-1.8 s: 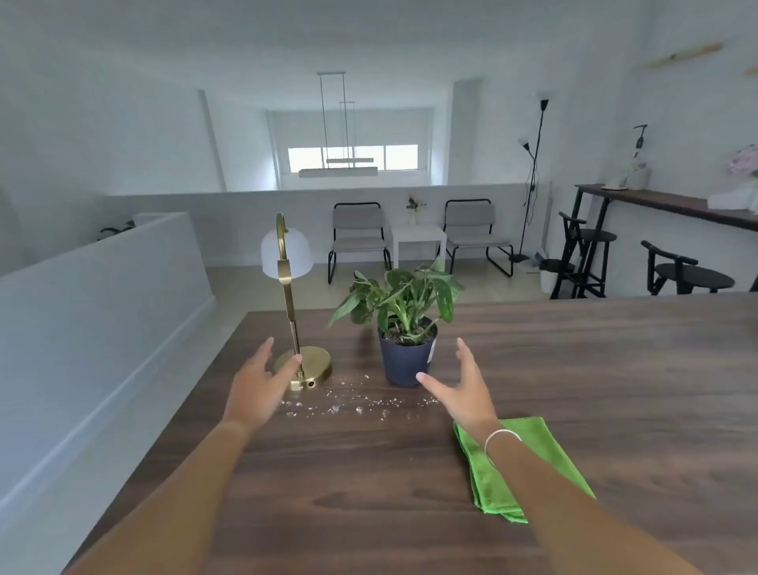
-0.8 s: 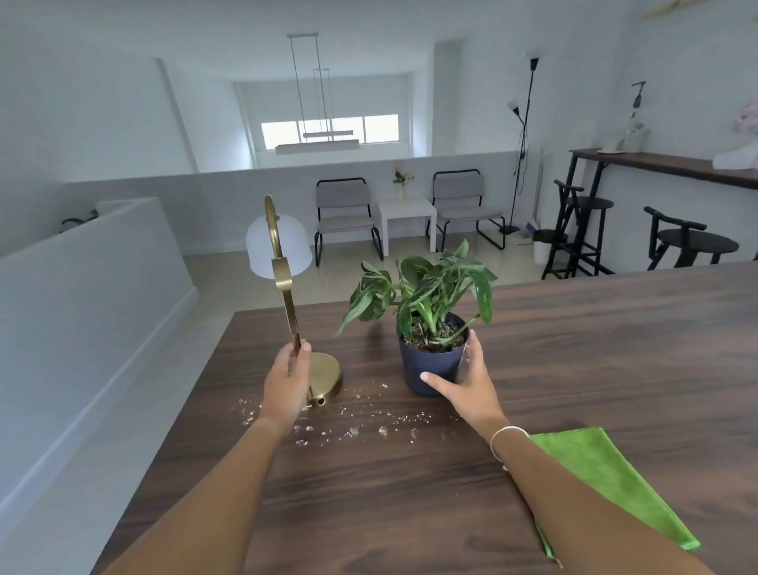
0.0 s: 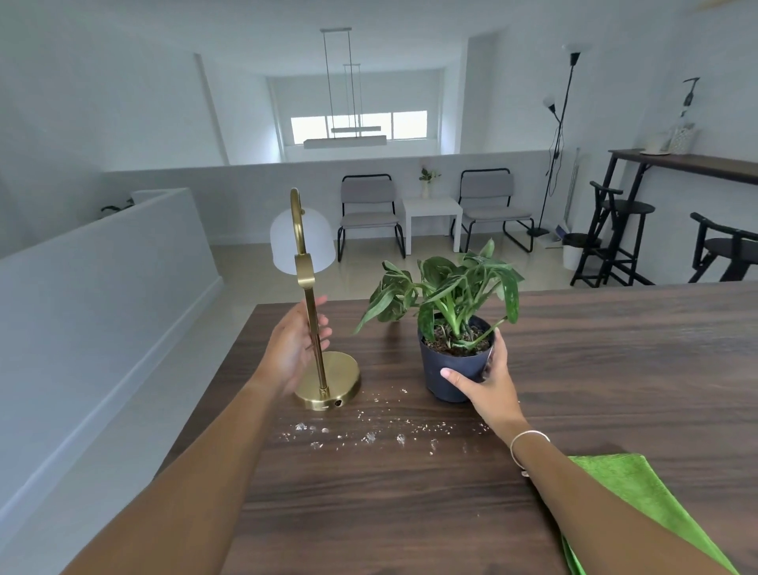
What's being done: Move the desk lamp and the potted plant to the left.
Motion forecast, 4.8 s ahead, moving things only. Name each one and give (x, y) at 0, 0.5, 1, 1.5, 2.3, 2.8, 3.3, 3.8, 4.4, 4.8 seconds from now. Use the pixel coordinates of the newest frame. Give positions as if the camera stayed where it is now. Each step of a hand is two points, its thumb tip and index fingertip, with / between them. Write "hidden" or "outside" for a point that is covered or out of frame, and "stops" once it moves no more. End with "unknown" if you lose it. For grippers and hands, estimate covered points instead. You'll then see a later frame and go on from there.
brass desk lamp with white shade: (309, 296) (310, 297) (312, 297) (325, 293) (328, 295) (323, 287) (299, 247) (292, 248) stops
leafy plant in dark blue pot: (454, 332) (454, 334) (455, 331) (455, 331) (453, 327) (450, 304) (420, 269) (377, 263) (372, 275) (370, 273)
left hand: (311, 300)/(329, 300) (298, 287)/(323, 306) (299, 287)/(321, 306) (319, 278)/(334, 289) (326, 276)/(343, 286) (317, 265)/(333, 276) (295, 227)/(310, 240) (290, 231)/(304, 244) (288, 236)/(302, 247) (289, 241)/(305, 245)
right hand: (441, 373)/(488, 323) (440, 377)/(486, 326) (435, 375)/(486, 324) (437, 375)/(484, 325) (437, 371)/(482, 325) (434, 348)/(481, 302) (406, 306)/(445, 267) (364, 294)/(398, 259) (359, 304)/(394, 273) (354, 302)/(394, 271)

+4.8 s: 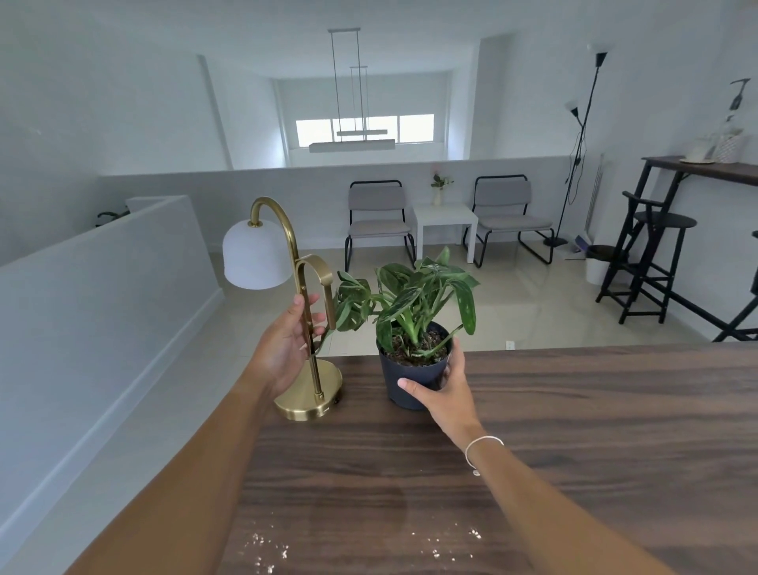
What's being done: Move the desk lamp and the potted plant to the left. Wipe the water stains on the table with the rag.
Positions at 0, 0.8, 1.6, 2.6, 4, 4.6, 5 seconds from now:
left hand: (302, 297)/(325, 300) (305, 376)/(305, 359) outside outside outside outside outside
right hand: (394, 385)/(444, 331) (469, 438)/(535, 361) outside outside outside outside outside

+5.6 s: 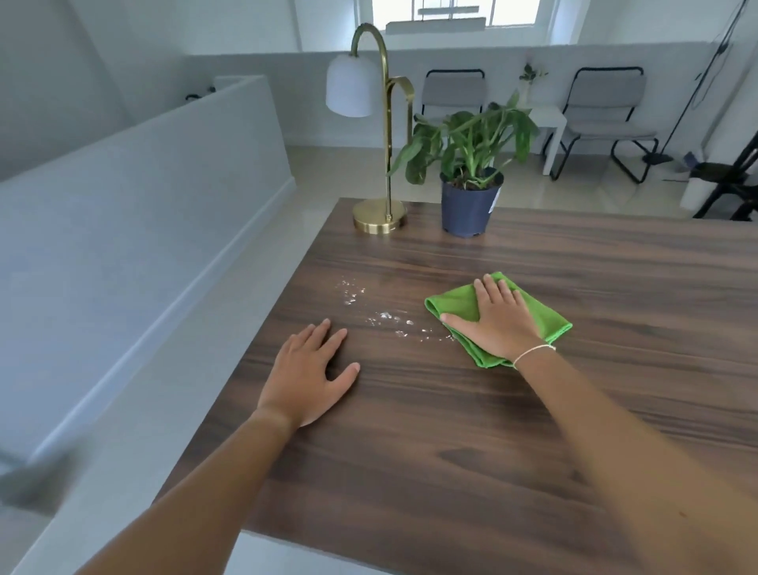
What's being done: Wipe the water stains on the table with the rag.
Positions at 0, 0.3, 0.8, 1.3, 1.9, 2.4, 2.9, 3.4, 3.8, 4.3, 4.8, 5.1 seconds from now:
green cloth rag: (499, 319) (507, 373) (427, 324) (464, 315) (414, 339) (361, 288) (394, 380) (510, 387) (496, 484) (504, 440) (713, 553) (584, 422)
left hand: (356, 362)/(343, 323) (353, 362)/(343, 324) (332, 350)/(331, 320) (309, 355)/(312, 323) (309, 354)/(311, 322) (308, 352)/(305, 315) (296, 350)/(298, 327) (303, 395)/(297, 361) (294, 401)/(294, 368) (309, 405)/(296, 366) (382, 391)/(378, 350) (401, 362)/(397, 324)
right hand: (442, 317)/(477, 278) (461, 383)/(468, 319) (383, 326)/(396, 285) (433, 303)/(430, 279) (375, 346)/(380, 303) (330, 282)/(331, 265) (358, 379)/(342, 350) (455, 370)/(455, 333) (433, 472)/(422, 411) (446, 408)/(457, 366) (631, 484)/(654, 441) (526, 382)/(547, 350)

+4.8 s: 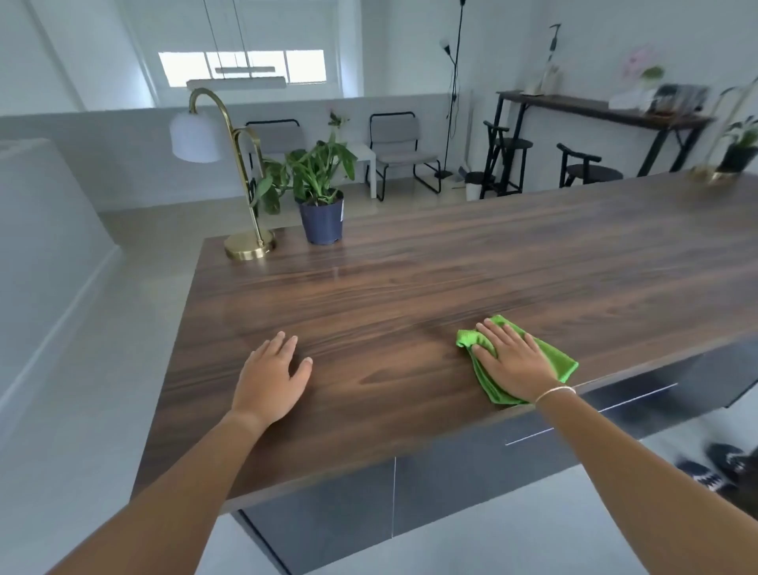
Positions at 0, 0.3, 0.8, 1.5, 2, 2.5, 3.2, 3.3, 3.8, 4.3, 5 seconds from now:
green cloth rag: (515, 359) (440, 328) (442, 288) (396, 285) (269, 342) (276, 301) (228, 323) (227, 338) (291, 355) (374, 354) (311, 387)
left hand: (307, 358)/(293, 334) (314, 337)/(301, 313) (306, 314)/(290, 297) (230, 342)/(217, 323) (190, 382)/(179, 360) (184, 383)/(167, 360) (172, 388)/(161, 363) (165, 392)/(158, 368) (164, 405)/(155, 385) (164, 414)/(176, 392) (300, 352)/(290, 344)
right hand: (474, 348)/(478, 322) (403, 318)/(408, 296) (411, 285)/(404, 269) (365, 290)/(353, 273) (230, 355)/(214, 333) (239, 306)/(236, 289) (185, 330)/(181, 313) (186, 348)/(175, 331) (247, 364)/(244, 338) (332, 354)/(331, 327) (402, 331)/(401, 311)

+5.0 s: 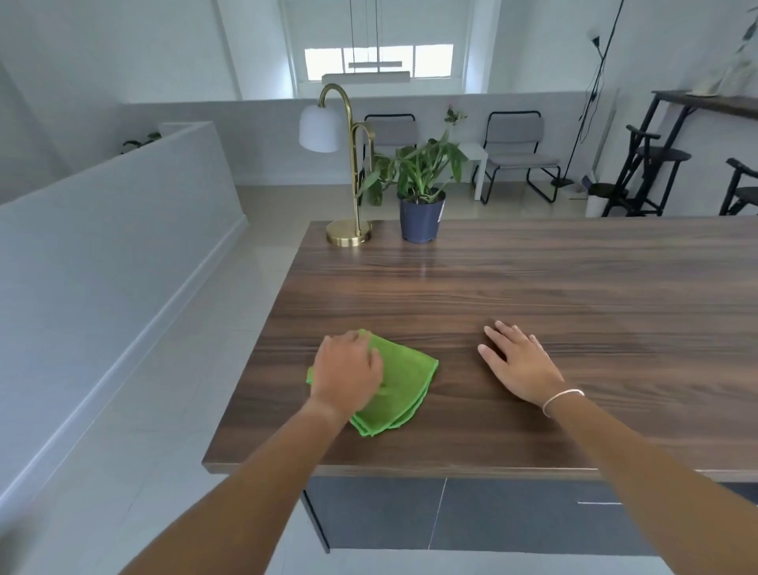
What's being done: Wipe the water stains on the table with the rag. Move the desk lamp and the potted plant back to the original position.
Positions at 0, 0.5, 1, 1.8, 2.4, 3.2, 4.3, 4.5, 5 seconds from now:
green cloth rag: (378, 382) (367, 342) (296, 354) (392, 396) (405, 402) (579, 372) (624, 368) stops
left hand: (374, 346)/(366, 336) (405, 338)/(383, 311) (335, 345)/(313, 319) (441, 388)/(408, 353) (307, 364)/(304, 345) (387, 360)/(380, 337) (373, 312)/(359, 290) (356, 283)/(345, 266) (347, 223)/(340, 216)
right hand: (481, 348)/(485, 327) (483, 351)/(485, 323) (483, 351)/(486, 323) (487, 350)/(485, 327) (367, 368)/(372, 338) (527, 367)/(545, 329) (482, 295)/(491, 268) (448, 271)/(464, 251) (413, 229)/(440, 215)

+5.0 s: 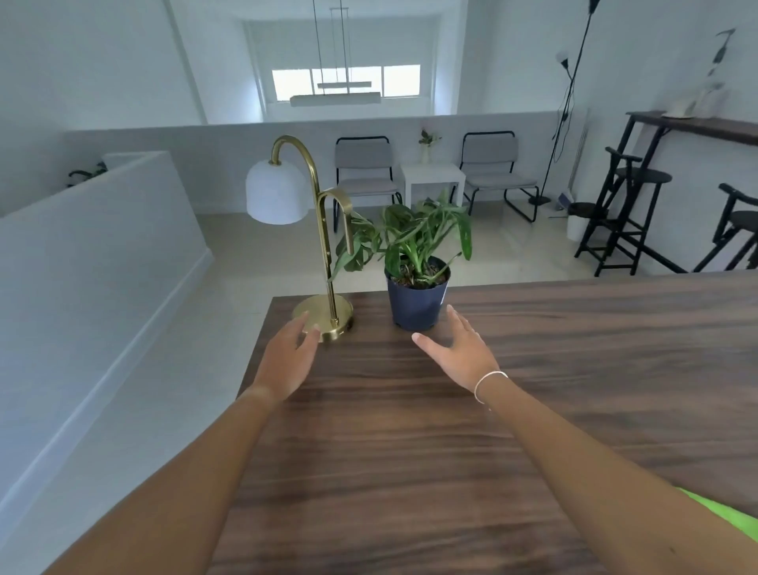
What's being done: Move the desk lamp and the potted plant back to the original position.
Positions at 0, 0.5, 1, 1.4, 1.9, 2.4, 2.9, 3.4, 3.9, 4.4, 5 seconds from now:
brass desk lamp with white shade: (323, 239) (323, 239) (322, 233) (326, 232) (325, 232) (337, 228) (363, 288) (433, 359) (424, 366) (414, 369) (406, 369)
leafy plant in dark blue pot: (416, 268) (417, 266) (416, 269) (417, 267) (416, 265) (430, 275) (498, 323) (573, 391) stops
left hand: (318, 327)/(309, 310) (334, 276)/(336, 268) (322, 239)/(338, 234) (321, 215)/(338, 212) (321, 213)/(338, 218) (332, 205)/(351, 209) (358, 252)/(382, 261) (427, 312)/(452, 319) (406, 323)/(438, 335) (400, 325)/(431, 334) (387, 470)/(376, 427)
right hand: (414, 333)/(446, 302) (403, 306)/(429, 278) (403, 306)/(430, 281) (403, 307)/(428, 281) (399, 304)/(429, 271) (414, 317)/(446, 279) (473, 379)/(518, 326) (547, 460)/(612, 382) (548, 465)/(613, 387) (549, 466)/(606, 384) (578, 507)/(627, 427)

